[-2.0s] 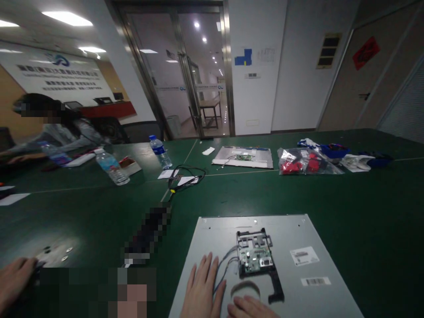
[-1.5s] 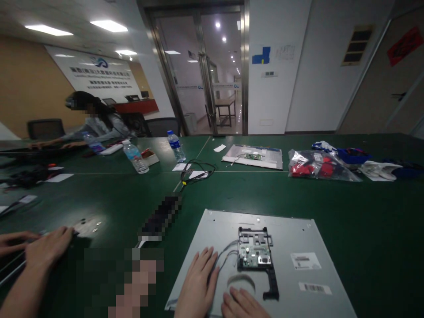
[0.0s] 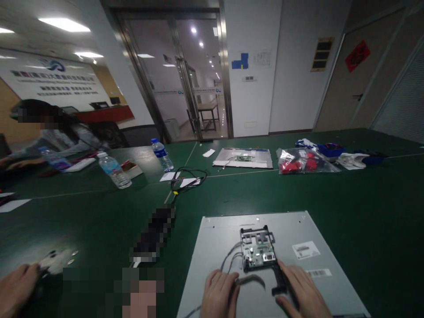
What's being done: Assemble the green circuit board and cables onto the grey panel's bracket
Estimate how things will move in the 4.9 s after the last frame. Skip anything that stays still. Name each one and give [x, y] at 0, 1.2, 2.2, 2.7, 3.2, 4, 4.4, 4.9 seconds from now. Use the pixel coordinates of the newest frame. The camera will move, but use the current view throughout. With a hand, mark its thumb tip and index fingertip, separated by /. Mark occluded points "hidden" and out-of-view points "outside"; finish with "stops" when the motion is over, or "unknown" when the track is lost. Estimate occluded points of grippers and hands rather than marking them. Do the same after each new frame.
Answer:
flat grey ribbon cable: [252, 278] [258, 282] [261, 271] [262, 273] [263, 272] [261, 265] stops
left hand: [235, 286]/[240, 279] [240, 288]/[247, 284] [256, 292]/[262, 299] [258, 292]/[260, 298] [255, 290]/[262, 274] [263, 294]/[274, 284] [264, 292]/[274, 279] [266, 294]/[277, 280]
right hand: [284, 293]/[278, 265] [281, 298]/[273, 276] [262, 256]/[256, 255] [262, 256]/[259, 261] [264, 253]/[259, 253] [265, 254]/[259, 258] [264, 257]/[258, 258] [264, 261]/[259, 256]

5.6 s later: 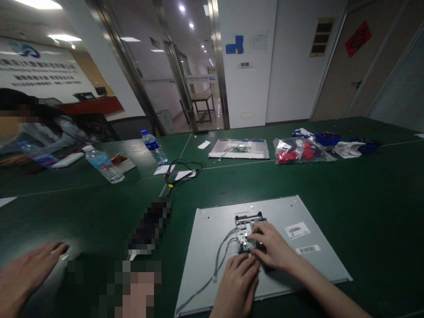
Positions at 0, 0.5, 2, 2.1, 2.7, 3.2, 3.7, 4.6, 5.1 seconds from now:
flat grey ribbon cable: [252, 248] [252, 248] [257, 266] stops
thin grey wire cable: [218, 252] [218, 252] [228, 238] [228, 238] [228, 238] [228, 239] [227, 239] [230, 235] [231, 234]
left hand: [254, 279]/[265, 264] [254, 279]/[265, 265] [233, 253]/[237, 248] [234, 253]/[237, 249] [233, 254]/[238, 249] [232, 260]/[238, 248] [230, 257]/[235, 252] [229, 247]/[234, 248] [232, 246]/[237, 247]

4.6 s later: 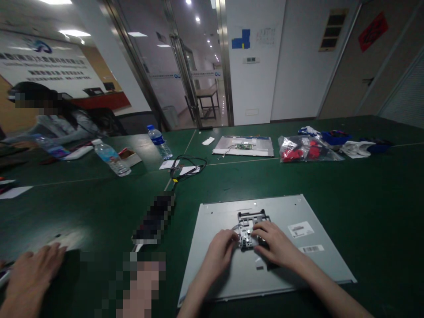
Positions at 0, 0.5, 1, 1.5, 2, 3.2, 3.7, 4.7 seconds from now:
left hand: [234, 242]/[238, 243] [236, 240]/[241, 241] [237, 241]/[245, 237] [236, 239]/[244, 237] [240, 240]/[247, 238] [235, 244]/[238, 239] [237, 243]/[240, 239] [237, 249]/[241, 240]

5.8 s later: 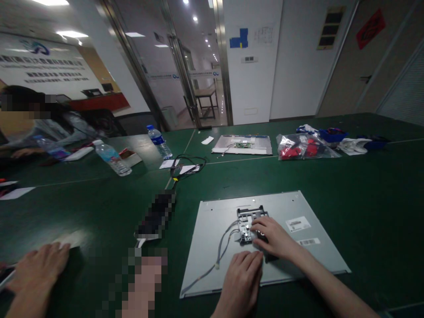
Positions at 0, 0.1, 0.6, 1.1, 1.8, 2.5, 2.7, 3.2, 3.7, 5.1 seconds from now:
flat grey ribbon cable: [257, 248] [257, 248] [257, 245] [260, 249] [261, 246] [256, 241] [256, 239] [256, 238] [255, 237] [254, 242]
left hand: [257, 272]/[267, 256] [257, 272]/[265, 254] [260, 274]/[267, 257] [263, 280]/[269, 263] [262, 277]/[268, 260] [256, 268]/[262, 252] [257, 264]/[262, 248] [257, 263]/[262, 247] [255, 262]/[262, 247] [254, 271]/[261, 254]
right hand: [257, 241]/[251, 233] [257, 241]/[251, 232] [258, 244]/[251, 233] [260, 244]/[254, 237] [259, 236]/[257, 239] [256, 230]/[254, 232] [256, 227]/[254, 228] [257, 224]/[254, 225] [256, 225]/[253, 225] [258, 232]/[253, 233]

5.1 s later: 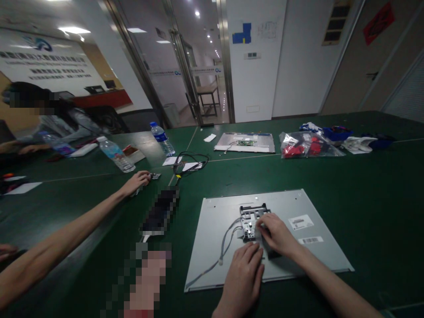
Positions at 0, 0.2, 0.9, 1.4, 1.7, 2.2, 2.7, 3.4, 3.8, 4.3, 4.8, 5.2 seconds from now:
right hand: [263, 229]/[258, 230] [265, 228]/[260, 232] [259, 233]/[256, 230] [258, 233]/[256, 228] [257, 233]/[255, 230] [258, 232]/[257, 230] [260, 235]/[256, 229] [260, 234]/[255, 227] [260, 236]/[254, 228] [272, 246]/[265, 238] [262, 247]/[255, 234] [262, 248]/[254, 232]

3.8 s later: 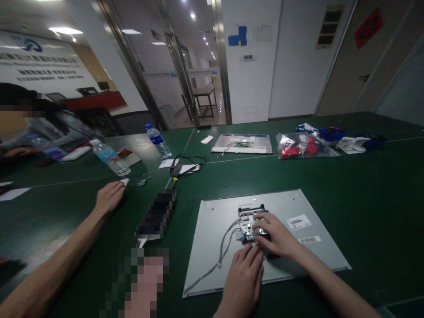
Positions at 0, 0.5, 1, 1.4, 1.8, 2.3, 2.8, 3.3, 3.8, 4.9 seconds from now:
grey metal panel with bracket and circuit board: [260, 235] [260, 235] [260, 235] [260, 235] [260, 235] [260, 235] [260, 234] [264, 233] [279, 231] [352, 209]
left hand: [260, 270]/[268, 250] [258, 272]/[268, 251] [257, 272]/[267, 262] [255, 271]/[266, 259] [255, 272]/[266, 259] [246, 274]/[256, 259] [214, 279]/[208, 255] [213, 277]/[205, 255] [229, 279]/[223, 251] [237, 282]/[240, 258]
right hand: [259, 238]/[253, 230] [271, 248]/[264, 239] [261, 249]/[254, 236] [261, 250]/[253, 235] [263, 250]/[254, 236] [293, 265]/[291, 243] [302, 277]/[301, 252] [303, 274]/[304, 249] [298, 272]/[299, 249] [336, 240]/[339, 233]

